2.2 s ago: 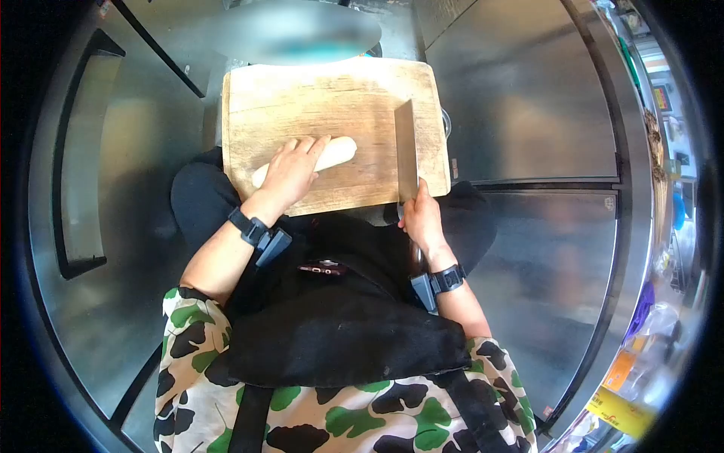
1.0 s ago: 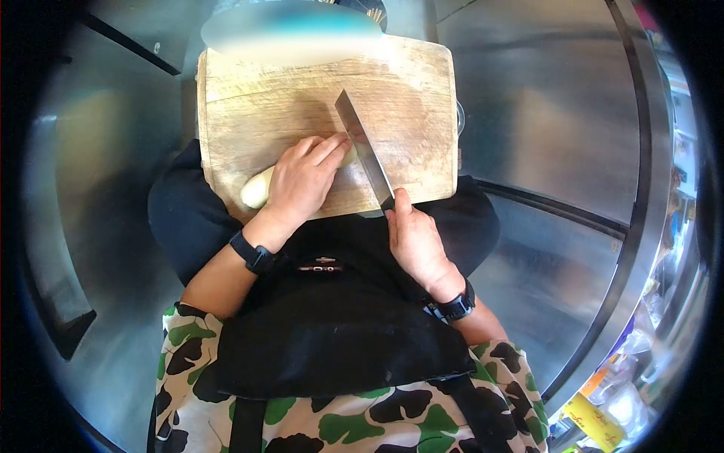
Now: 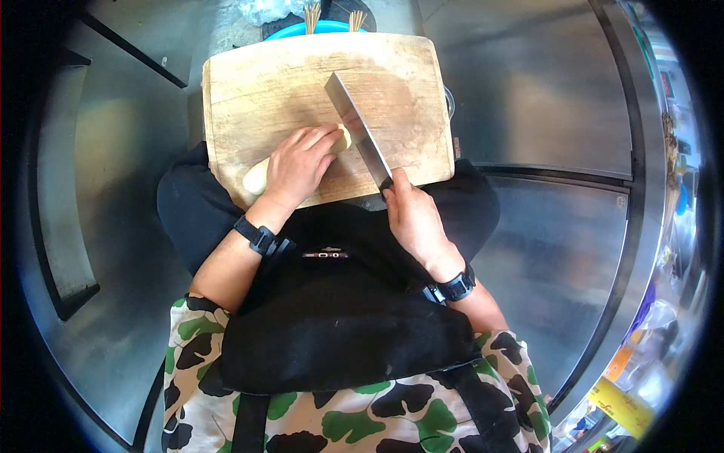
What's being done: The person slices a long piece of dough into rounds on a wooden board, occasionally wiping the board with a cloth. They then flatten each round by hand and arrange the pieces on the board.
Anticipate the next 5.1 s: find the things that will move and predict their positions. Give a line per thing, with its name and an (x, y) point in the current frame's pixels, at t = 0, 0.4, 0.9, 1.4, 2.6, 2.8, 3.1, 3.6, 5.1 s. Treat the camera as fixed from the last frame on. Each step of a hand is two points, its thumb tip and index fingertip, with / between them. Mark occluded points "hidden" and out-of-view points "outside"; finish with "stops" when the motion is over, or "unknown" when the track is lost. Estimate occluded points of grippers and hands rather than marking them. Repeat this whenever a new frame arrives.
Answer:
cleaver with wooden handle: (364, 143) (362, 148) (354, 140) (349, 133) (455, 189) (442, 183) (436, 177) (418, 114) (402, 114)
purple cloth: (643, 311) (643, 311) (643, 311) (643, 311) (643, 311) (643, 311) (643, 311) (643, 311) (659, 321)
left hand: (330, 158)/(340, 134) (330, 156)/(339, 132) (330, 151)/(339, 127) (330, 155)/(335, 128) (321, 162)/(333, 137) (327, 150)/(327, 128) (296, 126)/(300, 117) (295, 132)/(298, 118) (300, 169)/(305, 132)
right hand: (389, 193)/(394, 184) (388, 199)/(391, 191) (377, 189)/(384, 176) (377, 181)/(376, 167) (450, 206)/(449, 193) (438, 208)/(440, 189) (432, 201)/(433, 186) (408, 155)/(412, 132) (670, 340)/(682, 321)

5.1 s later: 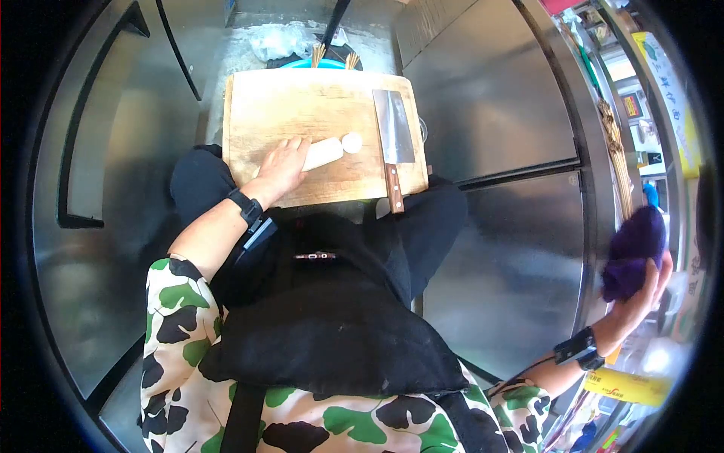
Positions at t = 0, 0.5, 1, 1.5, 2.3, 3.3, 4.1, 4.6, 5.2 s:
long pale dough log: (301, 160) (207, 98) (210, 92) (214, 98) (218, 96) (239, 103) (248, 107) (249, 108) (245, 116)
purple cloth: (633, 251) (307, 74) (268, 111) (266, 101) (304, 88) (305, 134) (355, 218) (332, 173) (627, 240)
left hand: (302, 171)/(309, 140) (204, 84)/(217, 85) (209, 80)/(223, 81) (212, 85)/(229, 82) (215, 84)/(232, 82) (246, 88)/(254, 88) (257, 90)/(263, 94) (254, 96)/(262, 101) (254, 96)/(264, 99)
right hand: (653, 264)/(659, 248) (326, 63)/(325, 48) (285, 125)/(273, 104) (264, 109)/(261, 89) (309, 94)/(305, 74) (301, 131)/(302, 111) (367, 218)/(354, 203) (354, 186)/(346, 172) (598, 182)/(623, 170)

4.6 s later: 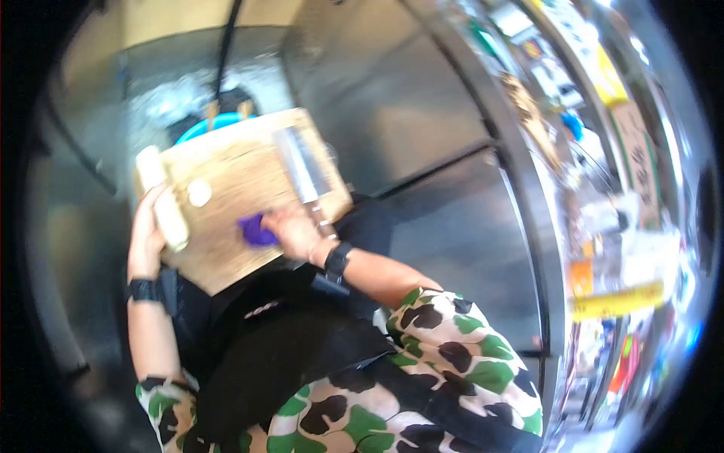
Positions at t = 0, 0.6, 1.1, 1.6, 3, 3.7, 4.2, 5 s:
long pale dough log: (162, 198) (163, 208) (163, 212) (185, 201) (210, 205) (209, 207) (209, 197) (207, 185)
purple cloth: (258, 230) (559, 190) stops
small dough end piece: (190, 188) (190, 188) (189, 188) (253, 168) (271, 194) (326, 184) (269, 201) hidden
round dough slice: (199, 193) (199, 193) (196, 197) (258, 169) (279, 185) (285, 180) stops
left hand: (163, 183)/(171, 184) (162, 186)/(172, 185) (160, 195)/(164, 192) (189, 185)/(189, 183) (211, 218)/(206, 187) (212, 223)/(207, 188) (204, 206)/(199, 179) (199, 216)/(200, 200)
right hand: (281, 237)/(269, 226) (513, 159)/(537, 141) (208, 202)/(198, 182) (260, 173)/(255, 162) (277, 193)/(271, 191) (321, 186)/(320, 180) (270, 199)/(267, 196) unknown

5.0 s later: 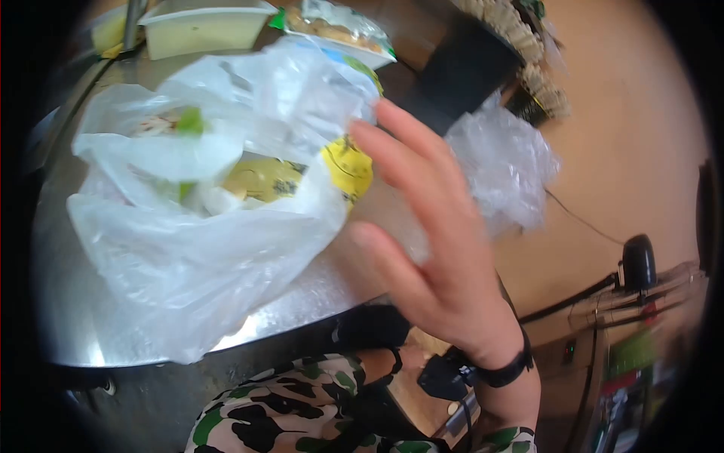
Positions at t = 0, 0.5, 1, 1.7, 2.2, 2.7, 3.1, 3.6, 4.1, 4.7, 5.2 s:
long pale dough log: (442, 363) (447, 361) (434, 370) (425, 381) (425, 380) (427, 377) (428, 375) (432, 381) stops
cleaver with wooden handle: (472, 410) (472, 410) (468, 419) (454, 412) stops
left hand: (421, 364)/(430, 361) (436, 367)/(455, 358) (429, 377)/(451, 368) (424, 395)/(444, 390) (423, 393)/(446, 389) (427, 390)/(449, 381) (428, 391)/(448, 379) (431, 398)/(451, 390) (432, 397)/(453, 390) (431, 396)/(451, 389) (426, 395)/(449, 389)
right hand: (374, 217)/(351, 140) (464, 424)/(469, 424) (438, 434)/(454, 432) (433, 432)/(437, 430) (429, 432)/(434, 427) (429, 431)/(435, 427) (431, 430)/(435, 426) (430, 431)/(435, 426) (430, 431)/(436, 426) (426, 431)/(433, 424) (423, 428)/(433, 423)

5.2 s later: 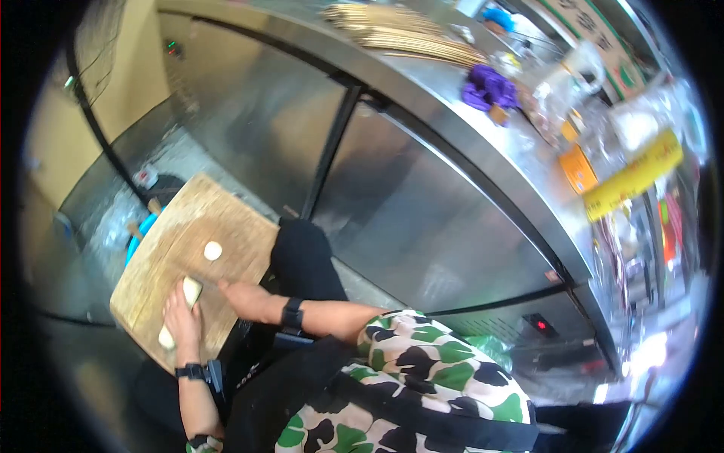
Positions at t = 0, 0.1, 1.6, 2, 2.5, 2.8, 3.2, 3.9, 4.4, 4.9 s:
long pale dough log: (180, 313) (180, 312) hidden (198, 332) (173, 320) (168, 320) (172, 318) (175, 313) stops

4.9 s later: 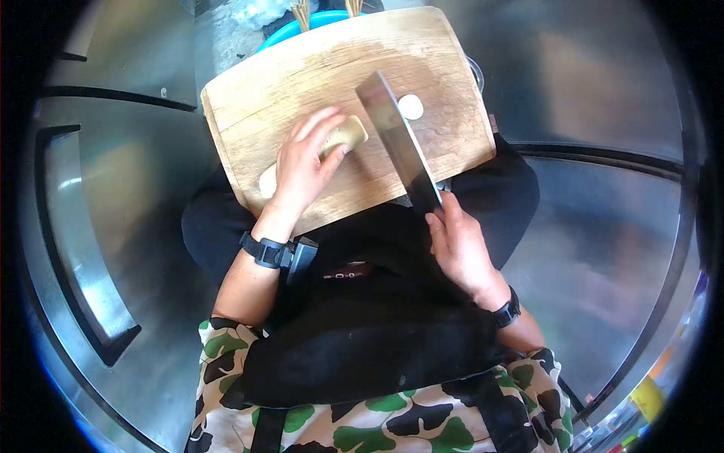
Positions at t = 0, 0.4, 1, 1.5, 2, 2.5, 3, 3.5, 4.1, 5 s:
long pale dough log: (313, 156) (315, 159) (314, 160) (312, 156) (306, 164) stops
cleaver with wooden handle: (404, 156) (391, 158) (383, 155) (373, 146) (379, 137) (380, 157) (372, 149) (354, 129) (380, 146) (366, 147)
round dough slice: hidden hidden hidden hidden hidden hidden hidden (369, 128) (428, 93) (428, 93)
left hand: (337, 142)/(342, 111) (348, 154)/(353, 127) (347, 151)/(351, 125) (345, 146)/(347, 120) (347, 155)/(347, 132) (343, 154)/(347, 133) (341, 149)/(344, 129) (340, 144)/(337, 124) (340, 158)/(341, 135) (337, 153)/(337, 130)
right hand: (429, 219)/(433, 201) (422, 218)/(426, 203) (416, 220)/(417, 207) (409, 211)/(406, 194) (405, 185)/(410, 167) (407, 213)/(415, 191) (400, 204)/(408, 182) (393, 189)/(391, 171) (409, 196)/(415, 174) (396, 204)/(403, 175)

